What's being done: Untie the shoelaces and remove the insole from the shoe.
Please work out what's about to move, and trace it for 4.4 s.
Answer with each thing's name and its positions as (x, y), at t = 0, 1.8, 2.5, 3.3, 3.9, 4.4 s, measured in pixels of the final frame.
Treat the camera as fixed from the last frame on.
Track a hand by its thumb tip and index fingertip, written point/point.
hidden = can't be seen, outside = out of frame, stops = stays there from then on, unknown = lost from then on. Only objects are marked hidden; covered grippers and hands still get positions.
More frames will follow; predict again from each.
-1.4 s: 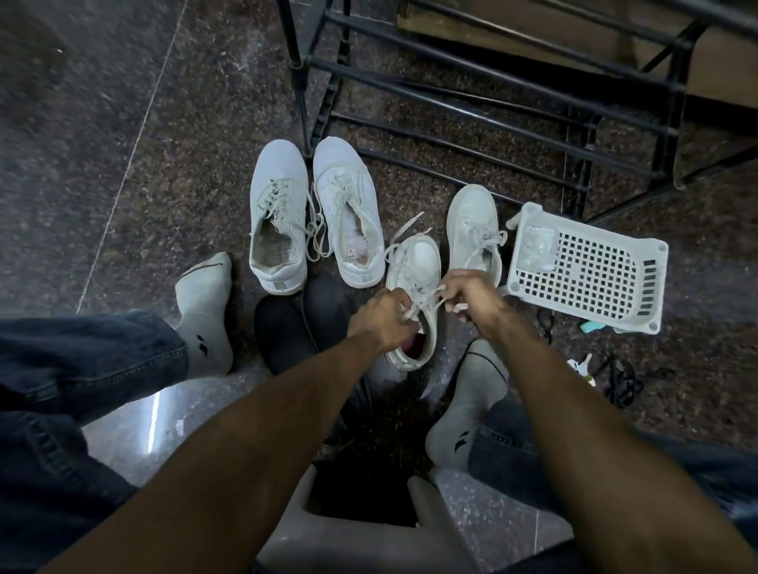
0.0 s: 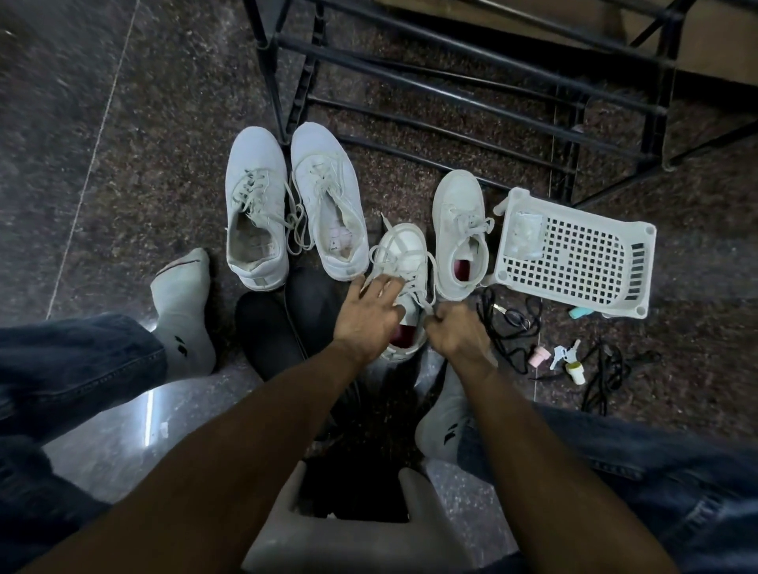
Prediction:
off-white lace-up sneaker: (400, 284) (406, 282) (401, 283) (399, 288) (395, 310) (401, 298)
pink insole: (403, 335) hidden hidden (434, 339) (413, 286) (350, 356)
left hand: (394, 322)/(393, 309) (406, 292)/(410, 294) (409, 298)/(407, 300) (414, 299)/(411, 295) (354, 286)/(380, 306) (346, 360)/(353, 351)
right hand: (428, 317)/(433, 325) (387, 318)/(391, 318) (408, 314)/(402, 324) (457, 337)/(455, 332) (450, 302)/(453, 308) (419, 330)/(430, 338)

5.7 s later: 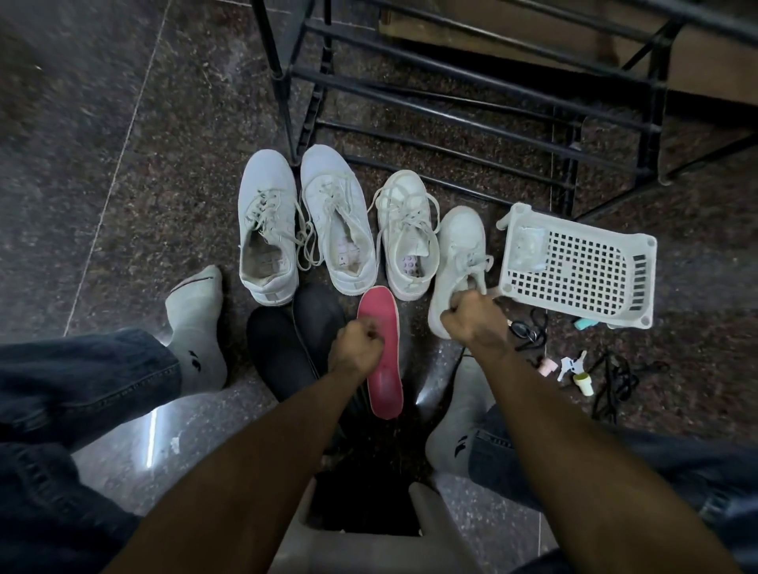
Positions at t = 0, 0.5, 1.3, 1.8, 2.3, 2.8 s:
off-white lace-up sneaker: (459, 270) (450, 307) stops
left hand: (376, 338)/(386, 327) (428, 303)/(427, 315) (472, 220)/(471, 230) (434, 317)/(441, 309) (438, 330)/(428, 311) (433, 318)/(423, 311)
right hand: (452, 315)/(453, 313) (457, 327)/(468, 330) (464, 332)/(470, 332) (460, 317)/(454, 313) (523, 268)/(521, 263) (468, 325)/(497, 316)

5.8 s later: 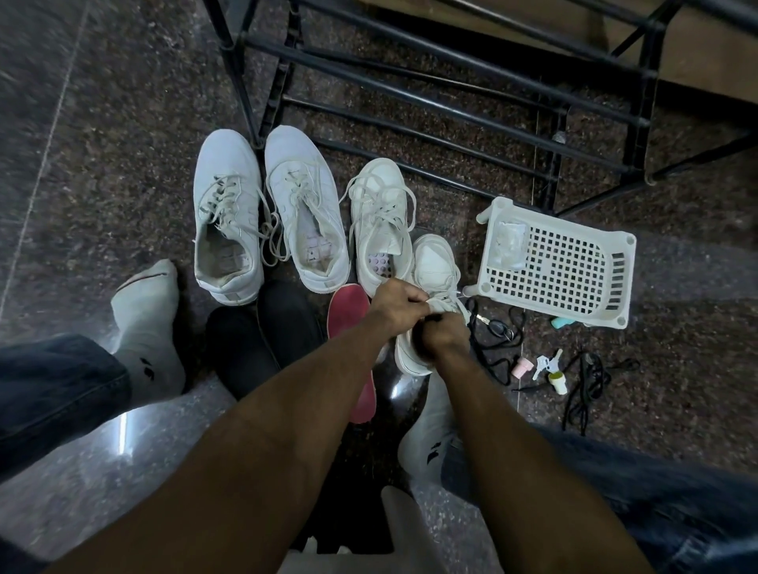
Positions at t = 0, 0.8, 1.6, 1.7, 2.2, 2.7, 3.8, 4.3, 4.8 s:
off-white lace-up sneaker: (434, 296) (431, 308) (433, 304) (432, 303) (452, 254) stops
pink insole: (351, 343) (351, 343) (351, 343) (351, 343) (351, 343) (354, 356) (352, 362) (355, 349) (364, 353)
pink insole: hidden (506, 340) (382, 377) (378, 383) (404, 362) (403, 354) (407, 361) stops
black insole: (240, 354) (240, 354) (240, 354) (240, 354) (240, 354) (240, 354) (244, 368) (263, 382) (258, 384)
black insole: (291, 328) (291, 328) (291, 328) (291, 328) (291, 328) (291, 328) (291, 328) (291, 328) (291, 363)
left hand: (429, 309)/(428, 302) (430, 309)/(431, 309) (369, 364)/(370, 361) (365, 372)/(366, 368) (389, 363)/(398, 348) (348, 377)/(358, 348) (255, 372)/(225, 359) (235, 375)/(224, 376) (234, 377)/(226, 378)
right hand: (424, 317)/(422, 324) (507, 320)/(507, 324) (407, 366)/(419, 365) (403, 367)/(414, 360) (447, 307)/(453, 297) (394, 387)/(389, 354) (361, 378)/(361, 361) (360, 384)/(356, 365) (310, 397)/(318, 370)

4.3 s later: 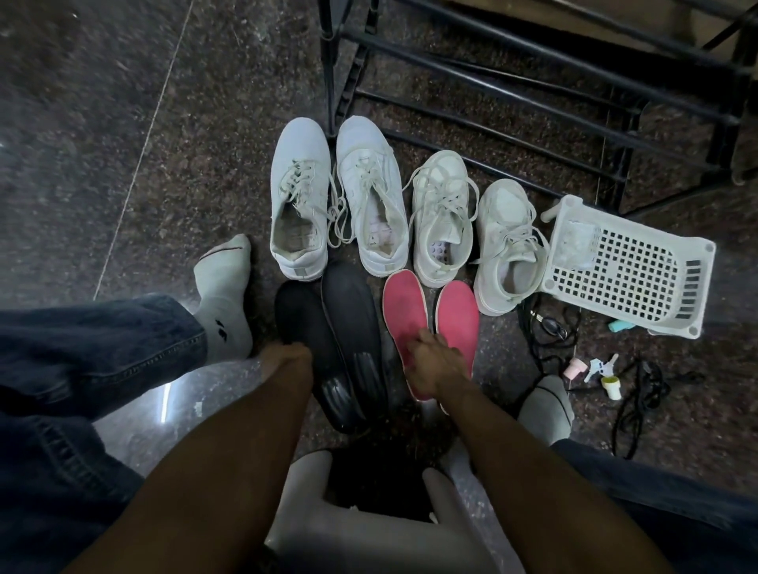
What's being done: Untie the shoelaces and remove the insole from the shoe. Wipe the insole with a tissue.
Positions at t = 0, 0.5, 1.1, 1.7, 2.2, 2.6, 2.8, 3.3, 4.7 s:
white tissue: (579, 246) (579, 246) (579, 246) (579, 246) (579, 246) (579, 246) (579, 246) (582, 235) (422, 346)
left hand: (294, 346)/(282, 346) (293, 347)/(285, 348) (301, 339)/(292, 343) (328, 279)/(314, 253) (318, 270)/(308, 244) (438, 272)/(457, 252) (489, 291)/(519, 261) (486, 300)/(512, 279) (416, 319)/(412, 320)
right hand: (411, 365)/(407, 347) (363, 373)/(370, 350) (383, 358)/(383, 343) (427, 303)/(430, 276) (393, 277)/(391, 252) (561, 250)/(551, 242) (590, 267)/(578, 257) (577, 246)/(570, 243) (425, 328)/(423, 339)

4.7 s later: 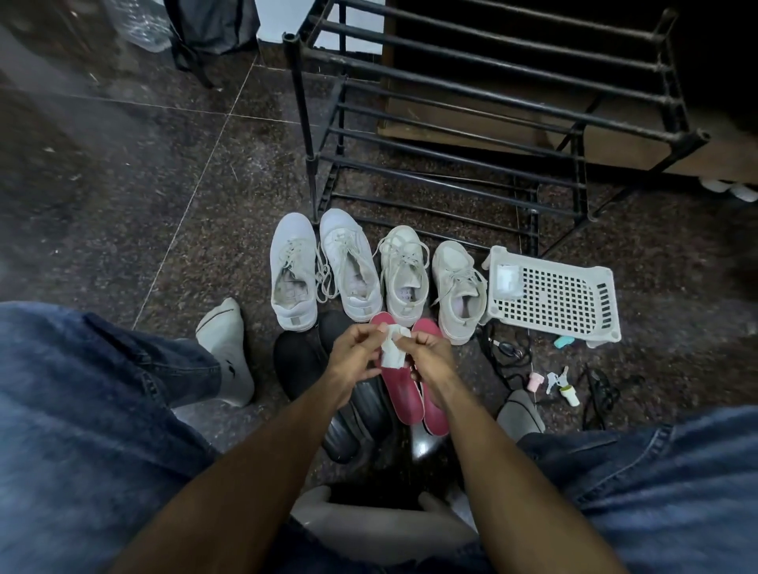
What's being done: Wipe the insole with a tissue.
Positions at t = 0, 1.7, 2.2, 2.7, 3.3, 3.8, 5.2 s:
black insole: (308, 391) (308, 391) (318, 396) (328, 371) (387, 293) (394, 273) (413, 278)
white tissue: (393, 346) (385, 364) (385, 379) (368, 364) (393, 297) (378, 303) (406, 300)
left hand: (386, 326)/(384, 331) (358, 360)/(361, 360) (329, 417)/(328, 428) (322, 380)/(318, 385) (367, 294)/(395, 297) (370, 271)/(404, 279) (394, 276)/(427, 287)
right hand: (395, 337)/(395, 345) (390, 365)/(383, 359) (389, 379)/(383, 375) (369, 366)/(369, 368) (396, 294)/(389, 289) (381, 309)/(373, 300) (415, 283)/(402, 279)

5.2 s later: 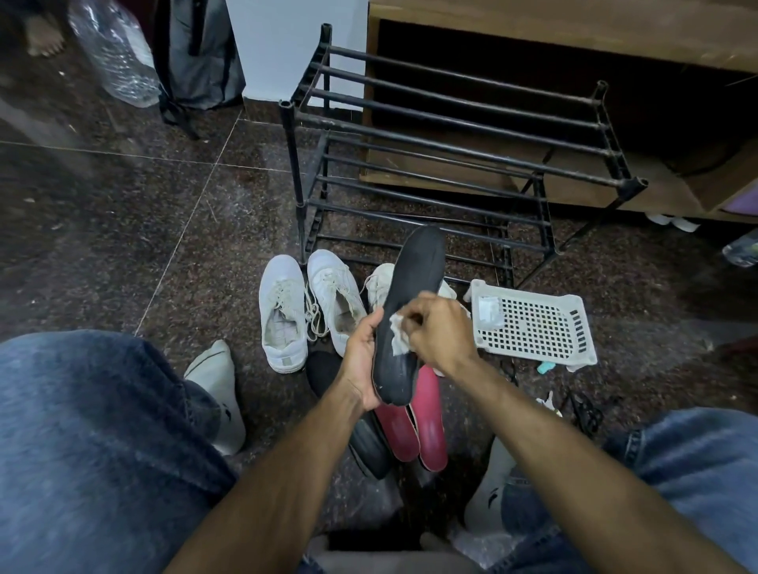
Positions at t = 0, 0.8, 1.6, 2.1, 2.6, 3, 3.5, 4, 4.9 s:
black insole: (406, 314) (388, 304) (400, 305) (393, 301) (388, 301) (381, 302) (389, 312) (399, 313) (400, 317)
white tissue: (400, 335) (383, 380) (388, 345) (386, 377) (386, 365) (382, 366) (374, 368) (390, 370) (388, 380)
left hand: (387, 313)/(420, 322) (372, 305)/(405, 315) (379, 309)/(415, 319) (373, 306)/(410, 317) (366, 305)/(410, 315) (364, 306)/(405, 314) (369, 313)/(403, 322) (381, 315)/(415, 327) (381, 319)/(414, 330)
right hand: (408, 319)/(395, 315) (388, 376)/(378, 371) (395, 336)/(385, 333) (392, 370)/(381, 367) (399, 361)/(393, 347) (378, 372)/(373, 351) (376, 367)/(364, 356) (391, 370)/(381, 360) (391, 376)/(381, 367)

